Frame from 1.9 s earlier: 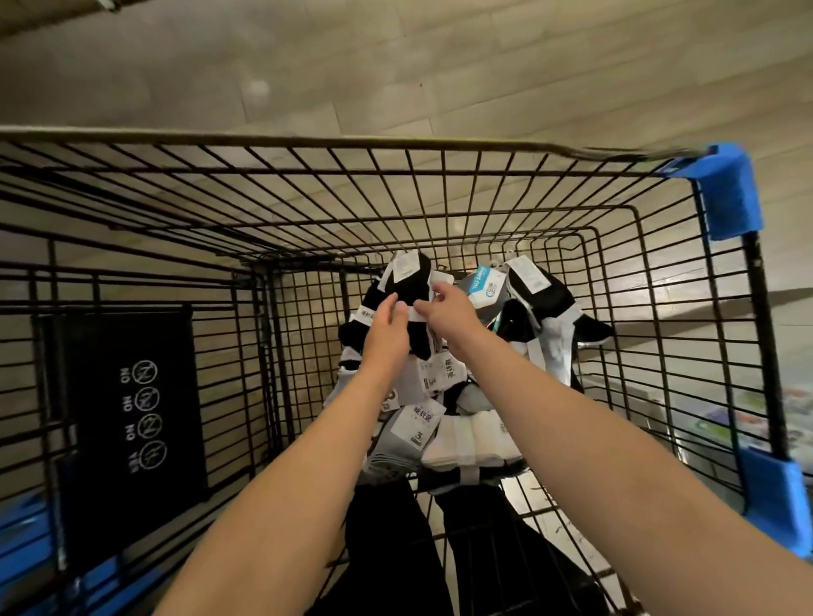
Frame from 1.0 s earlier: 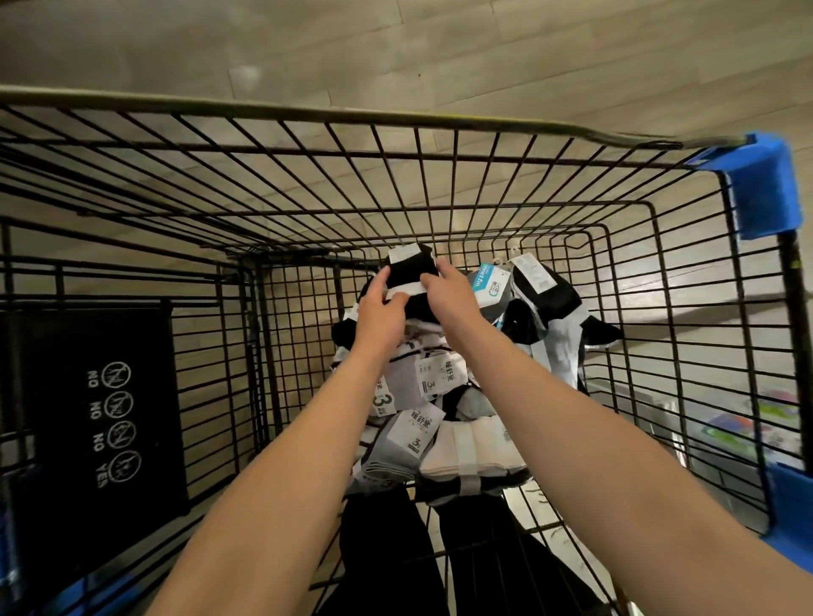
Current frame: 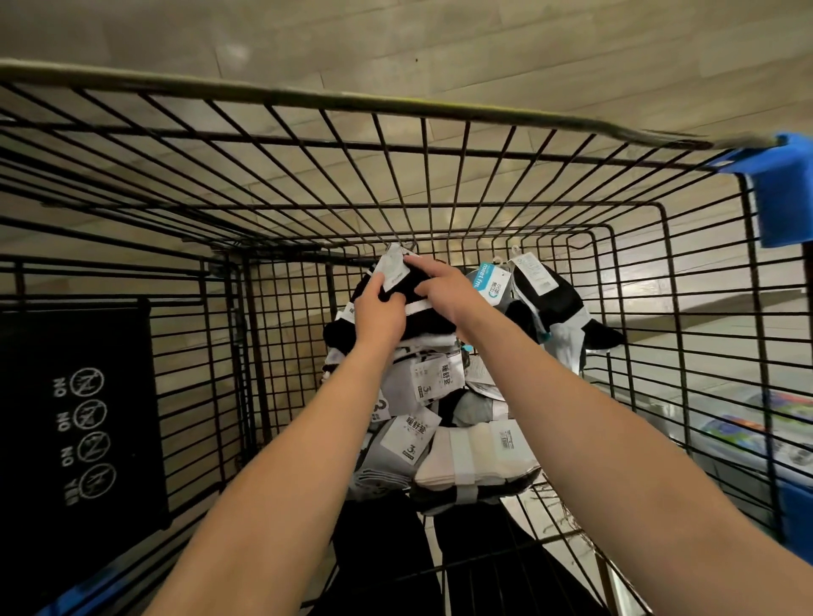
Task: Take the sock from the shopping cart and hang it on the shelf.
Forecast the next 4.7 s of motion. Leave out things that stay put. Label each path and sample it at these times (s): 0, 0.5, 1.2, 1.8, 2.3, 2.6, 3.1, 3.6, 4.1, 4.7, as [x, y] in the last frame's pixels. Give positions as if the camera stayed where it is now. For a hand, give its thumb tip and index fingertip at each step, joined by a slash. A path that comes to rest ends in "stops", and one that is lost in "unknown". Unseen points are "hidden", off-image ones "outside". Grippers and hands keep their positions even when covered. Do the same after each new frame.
light gray and black sock pack with teal label: [414, 292] [435, 368] [443, 323] [442, 325] [542, 395] [733, 601] outside outside outside outside
dark gray sock pack with teal label: [493, 290] [493, 290] [493, 299] [516, 304] [698, 591] outside outside outside outside hidden
left hand: [398, 295]/[388, 270] [433, 306]/[435, 317] [445, 306]/[437, 302] [442, 319]/[434, 303] [581, 458]/[561, 411] outside outside outside outside outside
right hand: [423, 294]/[404, 258] [445, 322]/[435, 317] [489, 319]/[494, 309] [522, 307]/[529, 301] [776, 574]/[754, 526] outside unknown

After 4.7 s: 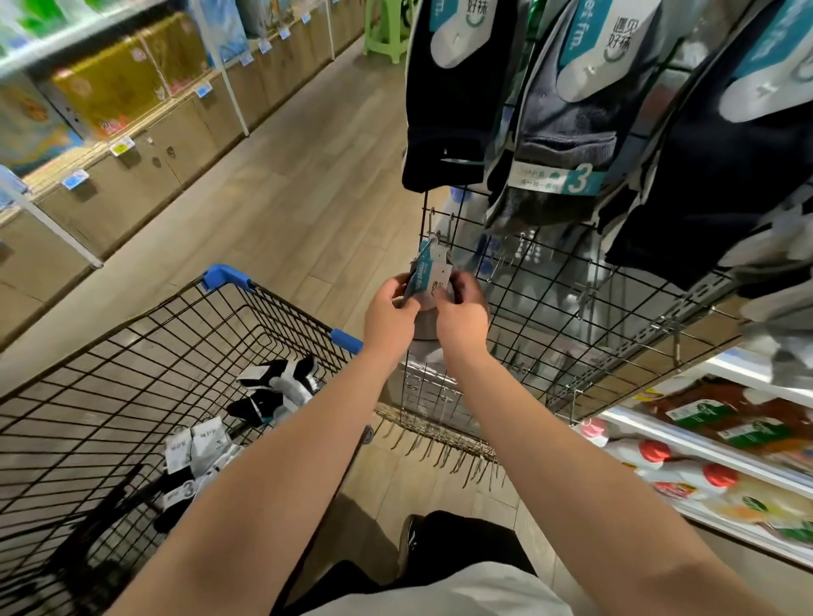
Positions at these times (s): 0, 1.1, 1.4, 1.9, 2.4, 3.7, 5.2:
black sock pack with teal label: [277, 386] [277, 386] [277, 386] [277, 386] [275, 383] [184, 456] [244, 417]
gray and black sock pack with teal label: [274, 372] [274, 372] [274, 372] [274, 372] [274, 372] [274, 372] [256, 378]
left hand: [415, 299]/[417, 279] [421, 281]/[420, 257] [391, 315]/[394, 303] [232, 443]/[245, 431] [245, 429]/[255, 422] [189, 446]/[191, 434] [233, 405]/[234, 408]
right hand: [440, 292]/[448, 270] [442, 269]/[446, 264] [427, 310]/[437, 294] [256, 398]/[248, 396] [265, 395]/[292, 383] [187, 446]/[187, 435] [258, 383]/[264, 374]

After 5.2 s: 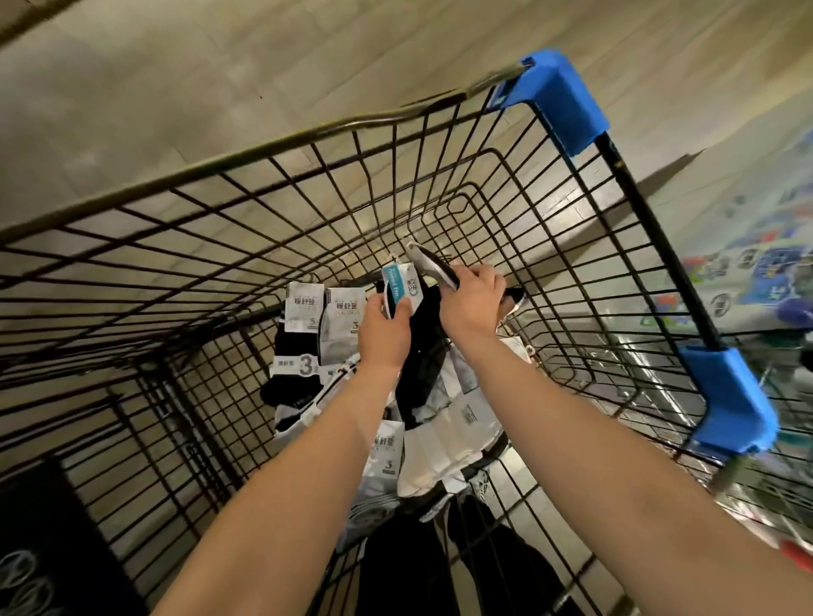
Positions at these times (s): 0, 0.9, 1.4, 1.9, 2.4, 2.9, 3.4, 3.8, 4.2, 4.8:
black sock pack with teal label: [414, 324] [688, 502] outside outside outside outside outside outside outside outside
gray and black sock pack with teal label: [445, 272] outside outside outside outside outside hidden hidden hidden hidden
left hand: [404, 298]/[399, 298] [803, 586]/[732, 510] outside outside outside outside outside unknown
right hand: [446, 282]/[453, 267] outside outside outside outside outside outside outside outside outside

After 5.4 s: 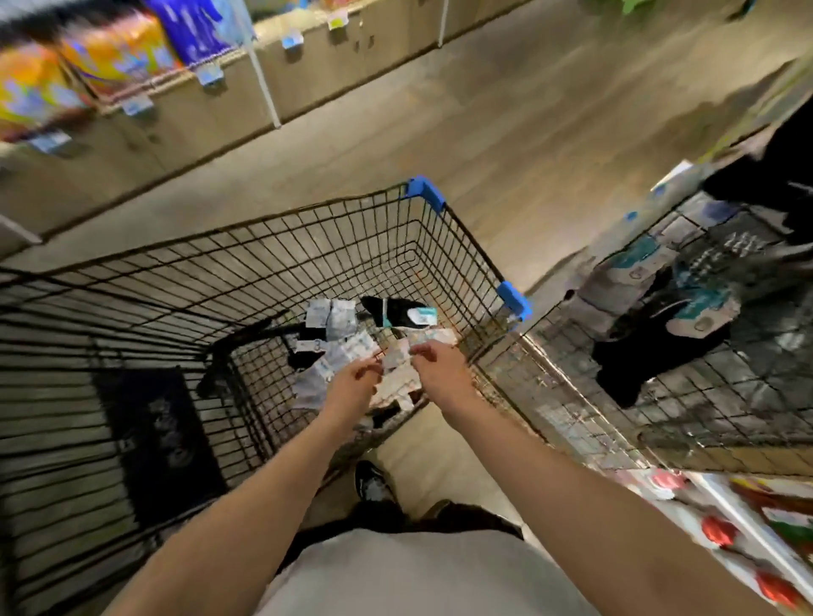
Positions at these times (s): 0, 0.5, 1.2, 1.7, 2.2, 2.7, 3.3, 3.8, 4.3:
gray sock pack with white label: [346, 356] [346, 356] [348, 351] [316, 348] [332, 352] [327, 324] [407, 303] [602, 413] [732, 460]
pale sock pack with white label: [313, 386] [313, 386] [313, 386] [351, 341] [361, 345] [359, 303] [451, 312] [677, 457] [812, 504]
left hand: [372, 372]/[384, 374] [334, 360]/[344, 357] [339, 351]/[332, 342] [304, 335]/[303, 335] [324, 336]/[320, 337] [312, 307]/[299, 309] [397, 282]/[399, 286] [600, 385]/[597, 379] [742, 434]/[727, 394]
right hand: [414, 356]/[406, 351] [363, 338]/[357, 335] [354, 343]/[361, 345] [347, 337]/[349, 340] [348, 345]/[362, 347] [371, 290]/[376, 288] [481, 293]/[475, 287] [726, 434]/[749, 417] outside

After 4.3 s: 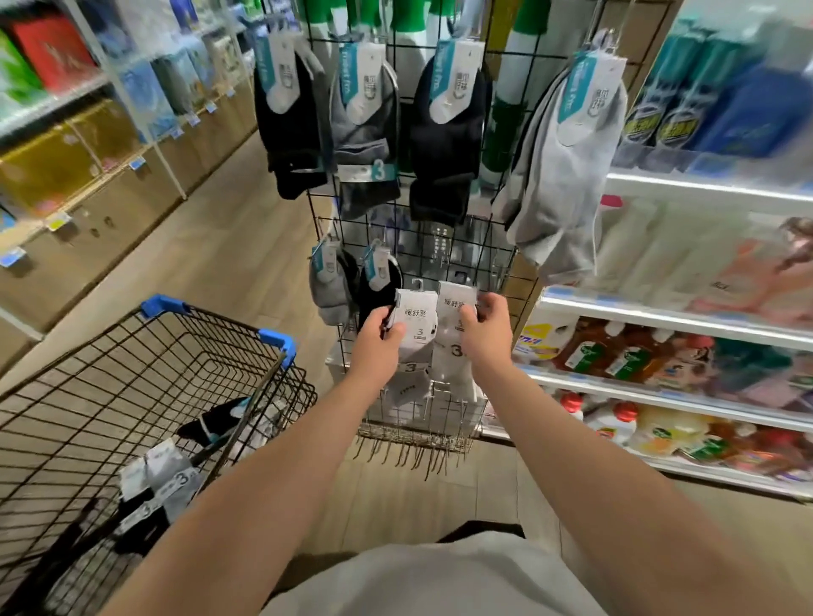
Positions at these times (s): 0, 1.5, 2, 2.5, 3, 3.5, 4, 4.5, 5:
gray sock pack with white label: [410, 340] [434, 320] [440, 312] [431, 301] [429, 304] [420, 329] stops
pale sock pack with white label: [453, 333] [431, 270] [431, 270] hidden hidden hidden hidden hidden hidden
light gray sock pack with white label: [165, 464] [165, 464] [165, 464] [165, 464] [165, 464] [165, 464] [165, 464] [165, 464] [157, 478]
left hand: [399, 321]/[388, 305] [419, 303]/[423, 295] [419, 302]/[428, 285] [418, 276]/[416, 274] [404, 297]/[408, 286] [280, 369]/[290, 367] [120, 494]/[132, 482] [142, 501]/[150, 495] [134, 492]/[139, 494]
right hand: [470, 306]/[474, 297] [457, 296]/[455, 290] [457, 289]/[462, 278] [447, 285]/[454, 277] [441, 307]/[444, 297] [316, 366]/[307, 367] [150, 439]/[141, 442] [155, 471]/[165, 461] [147, 466]/[153, 462]

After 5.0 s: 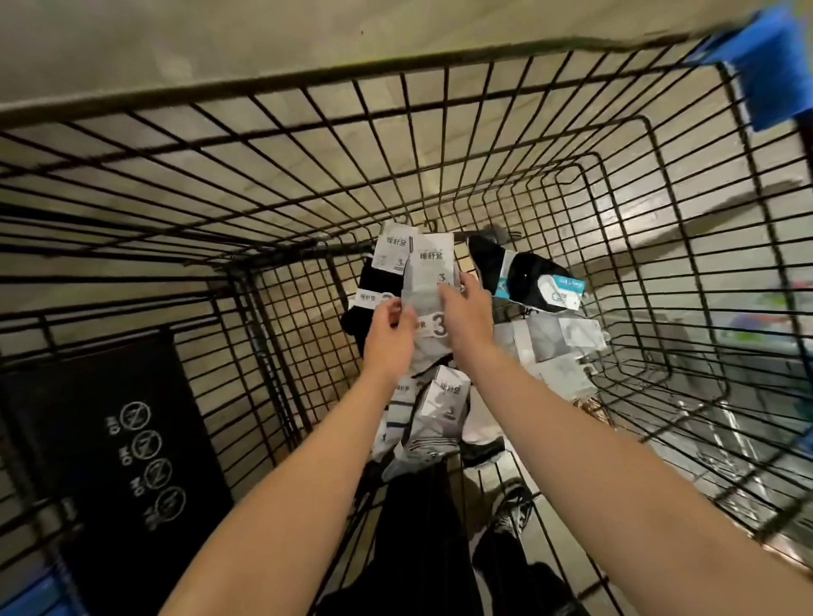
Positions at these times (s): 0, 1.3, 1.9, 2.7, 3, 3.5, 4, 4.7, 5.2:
light gray sock pack with white label: [429, 295] [381, 325] [546, 390] outside outside outside outside outside outside
black sock pack with white label: [380, 279] [416, 280] [670, 428] outside outside outside outside outside outside
left hand: [408, 303]/[403, 297] [368, 299]/[368, 293] [556, 373]/[517, 343] outside outside outside outside outside outside
right hand: [438, 284]/[440, 273] [418, 298]/[418, 276] [732, 394]/[691, 383] outside outside outside outside outside outside

